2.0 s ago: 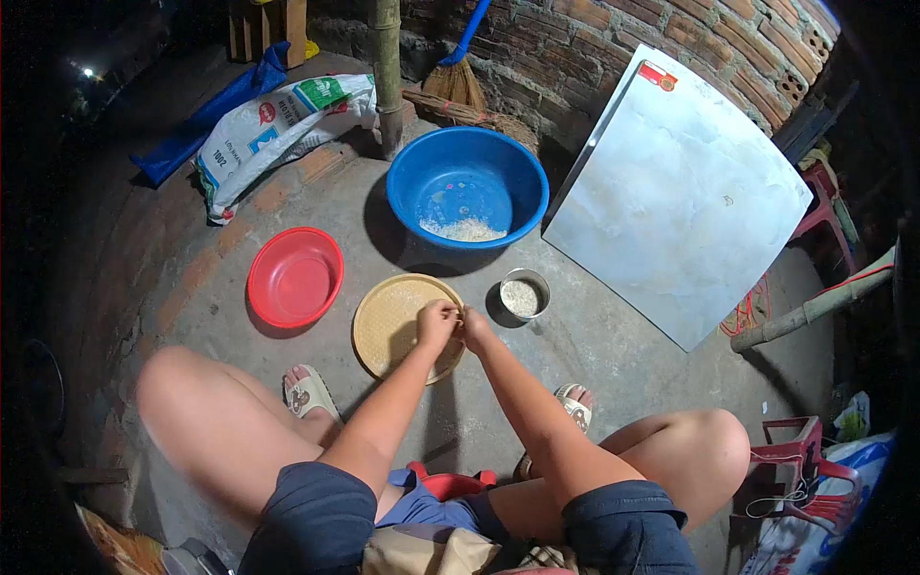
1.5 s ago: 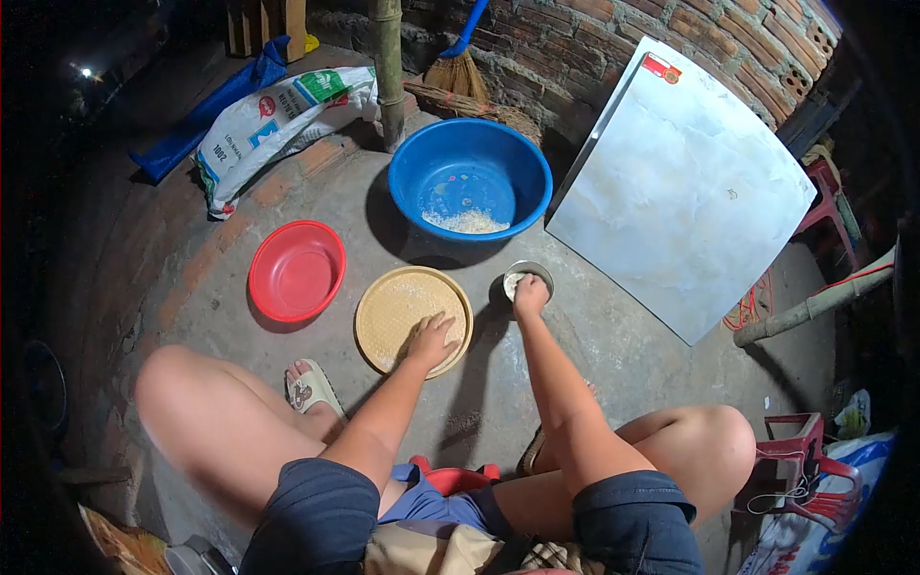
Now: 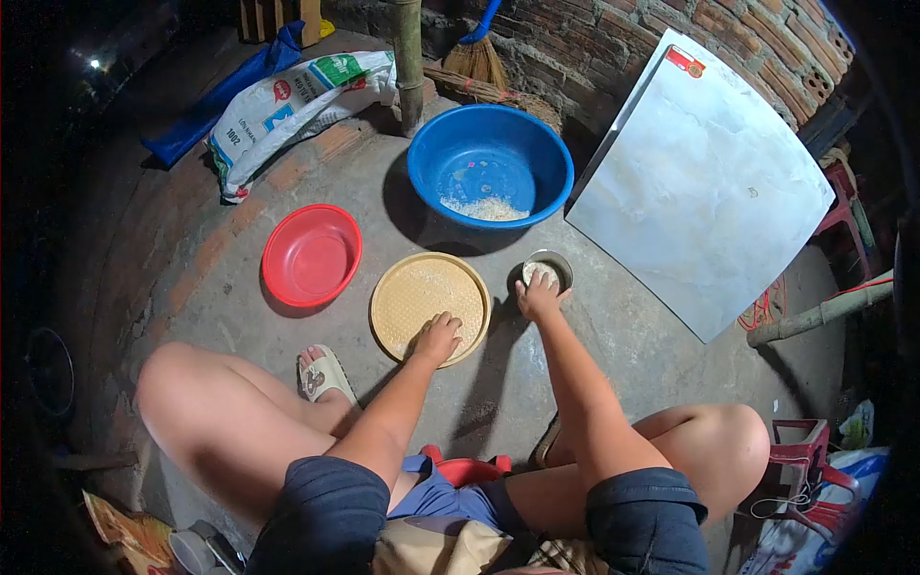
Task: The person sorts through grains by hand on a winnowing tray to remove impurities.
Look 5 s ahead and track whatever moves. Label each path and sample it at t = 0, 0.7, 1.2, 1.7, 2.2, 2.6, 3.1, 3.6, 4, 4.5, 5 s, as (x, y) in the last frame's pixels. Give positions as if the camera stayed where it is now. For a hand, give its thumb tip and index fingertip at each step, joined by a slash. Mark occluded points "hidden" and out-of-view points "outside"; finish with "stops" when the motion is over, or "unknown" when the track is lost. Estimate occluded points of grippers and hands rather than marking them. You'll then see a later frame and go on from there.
left hand: (458, 337)/(459, 326) (485, 296)/(485, 288) (445, 336)/(443, 322) (445, 293)/(443, 292) (463, 296)/(460, 288) (465, 343)/(465, 315) (456, 339)/(458, 335) (462, 313)/(459, 308) (475, 304)/(474, 294) (452, 339)/(454, 332) (480, 296)/(481, 289)
right hand: (518, 284)/(539, 271) (486, 276)/(469, 284) (537, 272)/(550, 270) (478, 277)/(483, 291) (532, 269)/(525, 276) (562, 267)/(552, 270) (524, 289)/(531, 283) (489, 294)/(490, 302) (517, 276)/(508, 283) (517, 291)/(528, 284) (494, 286)/(486, 288)

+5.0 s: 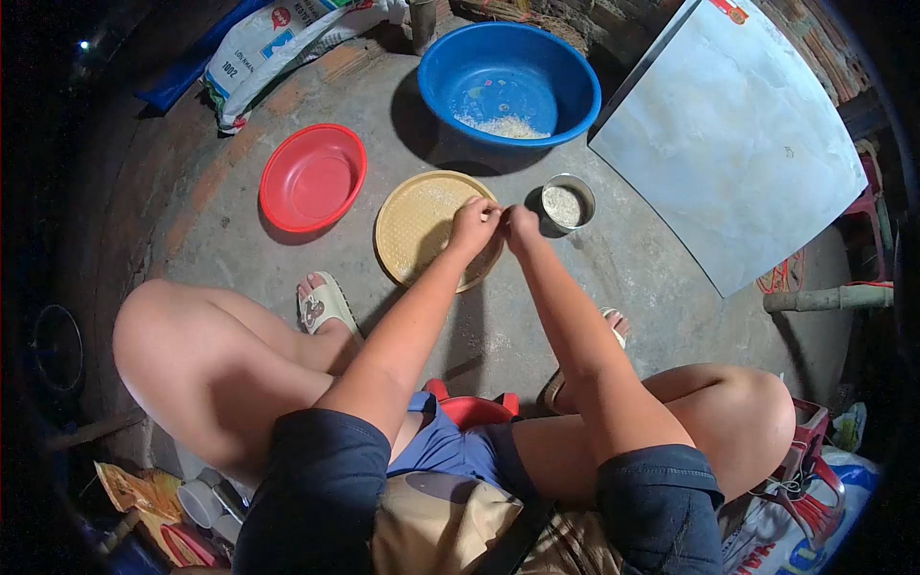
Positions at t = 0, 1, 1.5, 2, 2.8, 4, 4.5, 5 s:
left hand: (495, 218)/(497, 210) (446, 236)/(434, 210) (444, 236)/(431, 210) (390, 197)/(411, 190) (363, 113)/(384, 101) (424, 201)/(439, 199) (430, 208)/(443, 209) (410, 218)/(425, 220)
right hand: (511, 209)/(501, 211) (462, 223)/(458, 205) (456, 231)/(452, 218) (418, 203)/(419, 201) (456, 265)/(454, 257) (463, 241)/(466, 225) (441, 225)/(442, 218) (463, 270)/(459, 251)

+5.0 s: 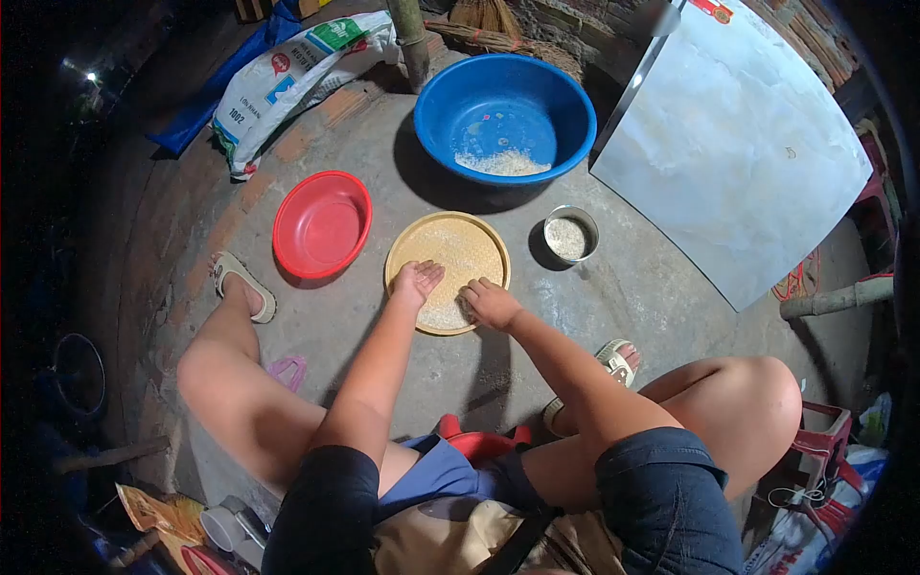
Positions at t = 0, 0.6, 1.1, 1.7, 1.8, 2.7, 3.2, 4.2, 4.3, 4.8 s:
left hand: (417, 261)/(431, 262) (424, 261)/(439, 261) (471, 237)/(481, 244) (450, 280)/(435, 260) (450, 300)/(435, 272) (453, 286)/(452, 283) (475, 260)/(467, 236) (476, 253)/(476, 251) (489, 254)/(493, 246) (463, 268)/(453, 244)
right hand: (469, 310)/(464, 292) (459, 274)/(461, 264) (479, 247)/(465, 251) (561, 201)/(559, 206) (563, 223)/(570, 225) (484, 257)/(486, 263) (492, 234)/(494, 242) (491, 237)/(488, 249) (491, 232)/(482, 246) (569, 211)/(576, 212)

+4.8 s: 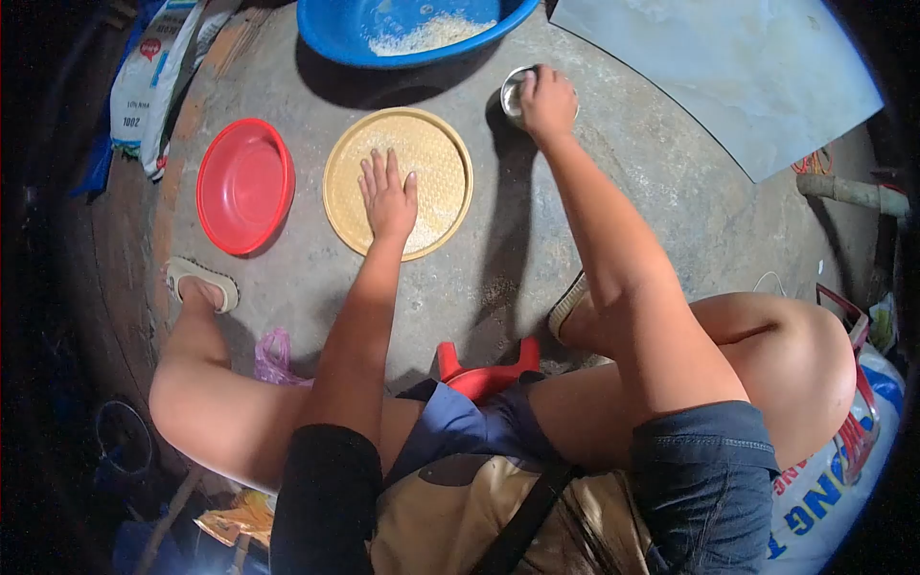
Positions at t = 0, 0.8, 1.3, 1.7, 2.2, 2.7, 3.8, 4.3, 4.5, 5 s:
left hand: (410, 176)/(389, 151) (391, 174)/(388, 168) (388, 230)/(362, 213) (408, 231)/(402, 224) (397, 215)/(384, 203) (400, 207)/(400, 202) (443, 213)/(437, 187) (385, 164)/(379, 151) (419, 150)/(418, 134) (245, 145)/(285, 118)
right hand: (531, 75)/(541, 74) (415, 153)/(413, 162) (445, 124)/(439, 133) (437, 138)/(432, 147) (452, 118)/(446, 138) (530, 107)/(546, 91) (509, 109)/(523, 92) (427, 131)/(411, 145) (418, 124)/(403, 126) (412, 118)/(414, 132)

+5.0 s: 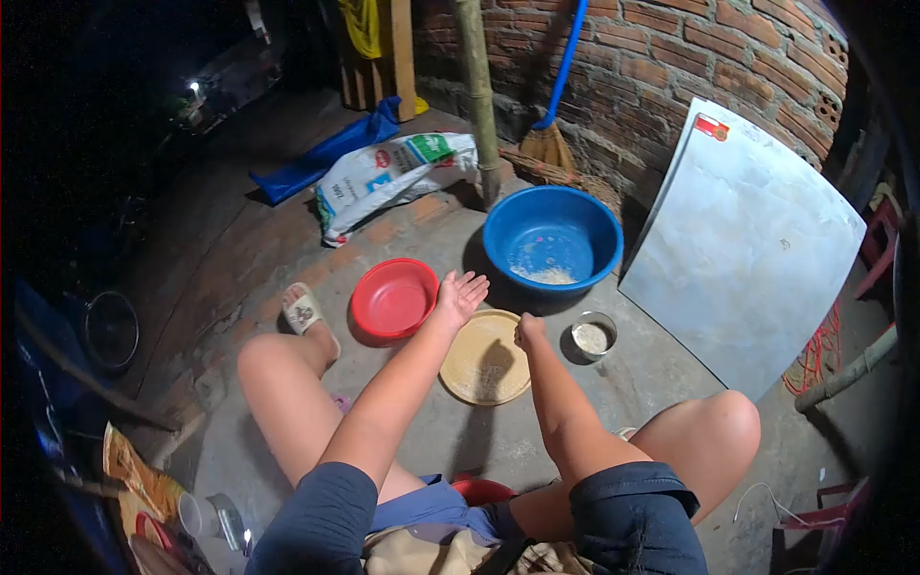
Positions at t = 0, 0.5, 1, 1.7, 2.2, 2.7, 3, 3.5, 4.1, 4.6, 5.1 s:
round yellow winnowing tray: (486, 356) (486, 356) (486, 356) (486, 356) (489, 357) (489, 358) (485, 360) (511, 346) (512, 353) (511, 359) (494, 345)
left hand: (453, 270)/(473, 273) (456, 329)/(474, 329) (480, 356)/(481, 357) (481, 348)/(480, 343) (446, 357)/(437, 346) (443, 359)/(434, 352) (438, 360)/(431, 353) (463, 342)/(456, 336) (463, 347)/(455, 339) (459, 349)/(452, 343) (443, 339)/(447, 340)
right hand: (523, 314)/(521, 322) (526, 322)/(527, 336) (571, 317)/(588, 315) (521, 358)/(519, 346) (536, 348)/(542, 334) (534, 350)/(538, 341) (531, 351)/(535, 342) (559, 336)/(565, 330) (556, 350)/(561, 344) (553, 357)/(559, 350) (545, 325)/(548, 321)

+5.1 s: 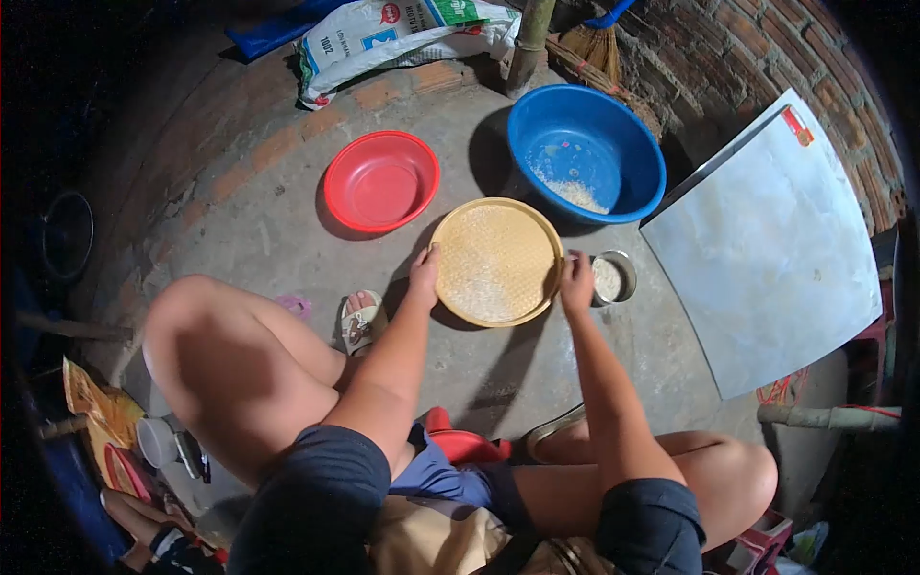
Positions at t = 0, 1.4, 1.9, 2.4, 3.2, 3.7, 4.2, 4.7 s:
round yellow winnowing tray: (496, 262) (336, 141) (295, 171) (313, 136) (519, 278) (533, 289) stops
small steel cup: (609, 277) (444, 172) (374, 153) (455, 140) (656, 301) (660, 309) stops
large blue plastic basin: (585, 155) (585, 155) (585, 155) (585, 155) (585, 155) (587, 154) (596, 172) (574, 203)
left hand: (436, 245)/(439, 245) (308, 187)/(296, 162) (286, 207)/(266, 201) (301, 175)/(280, 155) (476, 247)/(469, 237) (548, 207)/(526, 204) (534, 213)/(497, 207) (487, 213)/(458, 195)
right hand: (569, 258)/(572, 253) (452, 190)/(473, 153) (400, 166)/(366, 150) (462, 162)/(470, 142) (645, 297)/(638, 318) (600, 205)/(587, 215) (584, 253)/(584, 256) (599, 298)/(602, 302)

